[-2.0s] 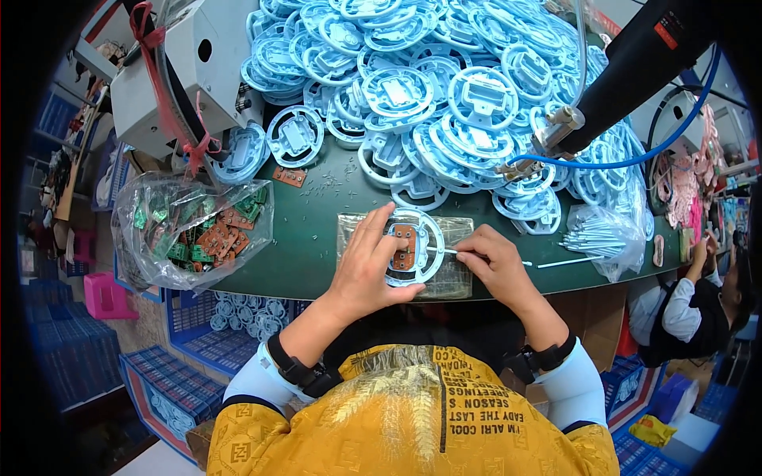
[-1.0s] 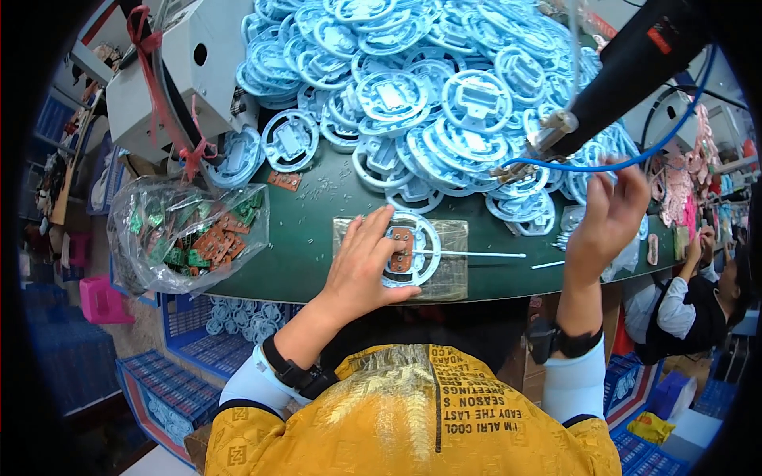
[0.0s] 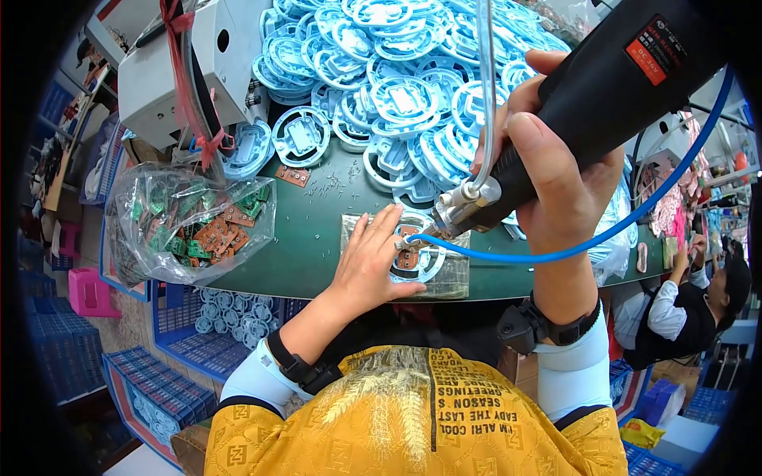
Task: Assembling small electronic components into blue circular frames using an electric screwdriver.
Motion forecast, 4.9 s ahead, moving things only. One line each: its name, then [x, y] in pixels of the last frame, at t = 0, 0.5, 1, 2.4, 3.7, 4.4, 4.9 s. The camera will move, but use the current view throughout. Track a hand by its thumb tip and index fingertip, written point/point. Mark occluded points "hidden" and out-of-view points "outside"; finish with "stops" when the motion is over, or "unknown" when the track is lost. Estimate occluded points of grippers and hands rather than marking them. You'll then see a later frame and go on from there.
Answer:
black electric screwdriver: [589, 107] [585, 123] [574, 87] [600, 140] [590, 146] [567, 128] [589, 132]
left hand: [415, 286]/[410, 234] [417, 286]/[410, 238] [402, 284]/[407, 242] [413, 278]/[415, 231] [403, 261]/[413, 233] stops
right hand: [512, 123]/[522, 52] [504, 146]/[525, 81] [508, 84]/[518, 28] [547, 133]/[551, 59] [528, 146]/[547, 68] [484, 158]/[509, 82] [517, 145]/[542, 80]

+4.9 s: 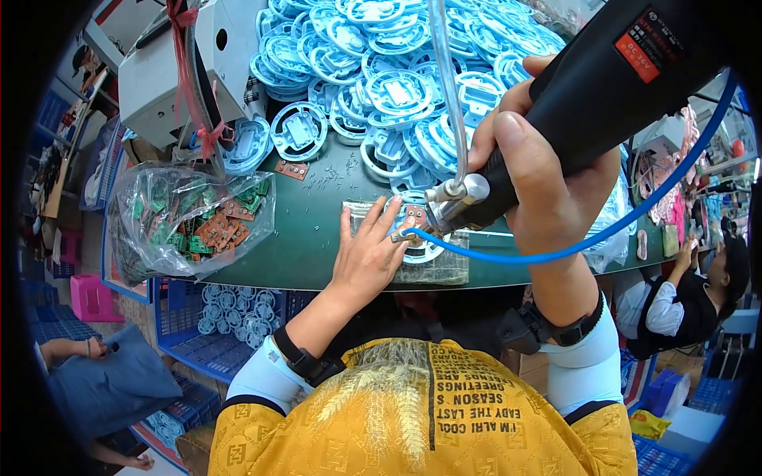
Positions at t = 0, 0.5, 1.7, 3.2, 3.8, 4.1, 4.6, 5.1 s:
light blue circular frame with brown circuit board: [417, 231] [416, 233] [416, 230] [402, 226] stops
black electric screwdriver: [577, 113] [578, 122] [580, 116] [577, 121] [564, 120] [568, 120] stops
left hand: [402, 248]/[412, 225] [400, 251]/[410, 223] [404, 247]/[410, 226] [409, 266]/[400, 221] [413, 268]/[398, 238] stops
right hand: [503, 121]/[524, 61] [504, 129]/[524, 64] [520, 109]/[540, 54] [514, 104]/[533, 42] [495, 113]/[520, 52] [504, 115]/[528, 55] [501, 114]/[526, 52] [498, 121]/[528, 59]

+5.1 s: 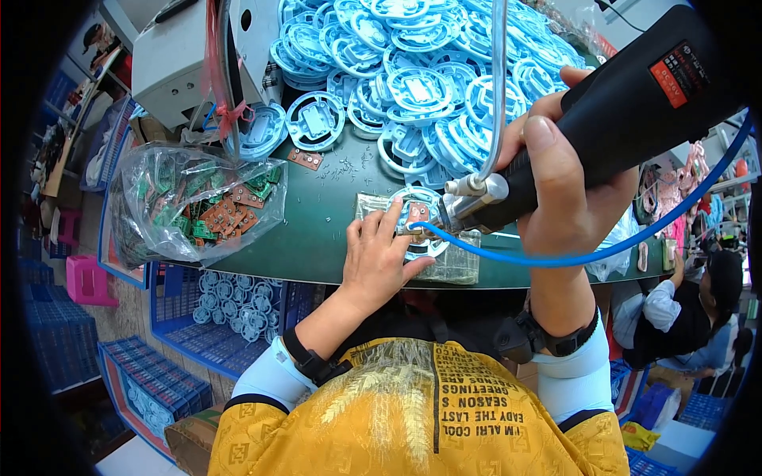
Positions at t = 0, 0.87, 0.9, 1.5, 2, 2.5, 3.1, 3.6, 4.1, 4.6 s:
light blue circular frame with brown circuit board: [419, 223] [422, 229] [422, 229] [424, 230] [424, 230] [429, 232] [436, 261] [423, 259] [433, 251] [436, 250]
thin light blue plastic rod: [494, 234] [494, 234] [494, 234] [494, 234] [494, 234] [519, 225] [507, 256] [524, 256] [512, 246] [510, 242]
black electric screwdriver: [601, 131] [665, 113] [656, 111] [633, 86] stops
light blue steering-wheel-shaped cover: hidden hidden hidden hidden hidden hidden [592, 253] [446, 237] [439, 242] [439, 242]
left hand: [425, 262]/[411, 230] [425, 263]/[417, 218] [426, 264]/[417, 219] [357, 126]/[347, 98] [344, 34]/[332, 37] [419, 249]/[425, 227] [409, 259]/[418, 246] [410, 237]/[414, 227] [409, 234]/[421, 228] [406, 233]/[423, 224]
right hand: [538, 122]/[566, 68] [618, 107]/[640, 81] [610, 104]/[633, 80] [557, 231]/[567, 216] [508, 261]/[511, 252] [452, 270]/[452, 216] [606, 270]/[607, 256] [469, 239]/[479, 215] [441, 288]/[442, 208] [438, 292]/[434, 210]

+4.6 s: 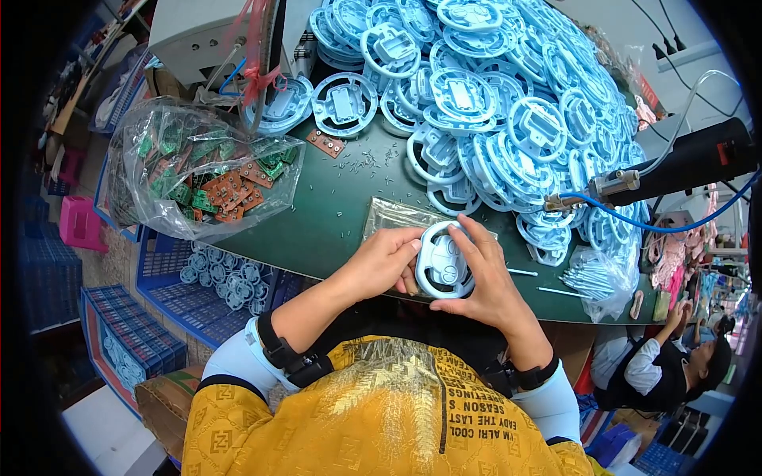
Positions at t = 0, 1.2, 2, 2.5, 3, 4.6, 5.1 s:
thin light blue plastic rod: [518, 271] [515, 262] [520, 257] [523, 257] [525, 256] [500, 285] [504, 287]
black electric screwdriver: [691, 163] [691, 163] [691, 163] [691, 163] [691, 163] [694, 182] [696, 188]
left hand: [417, 243]/[435, 236] [424, 253]/[422, 252] [421, 256]/[427, 246] [418, 255]/[426, 245] [416, 258]/[426, 246] [448, 261]/[451, 236] [439, 229]/[437, 213]

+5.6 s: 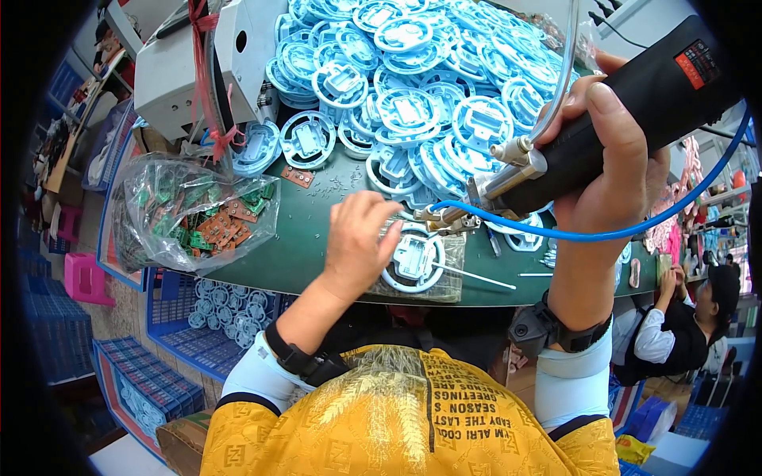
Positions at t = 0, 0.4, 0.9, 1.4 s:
black electric screwdriver: [619, 123] [618, 120] [591, 110] [547, 99]
left hand: [401, 226]/[396, 213] [419, 249]/[418, 236] [411, 277]/[411, 235] [405, 284]/[409, 238]
right hand: [606, 97]/[593, 50] [603, 98]/[589, 44] [552, 91]/[556, 54] [504, 80]/[517, 50]

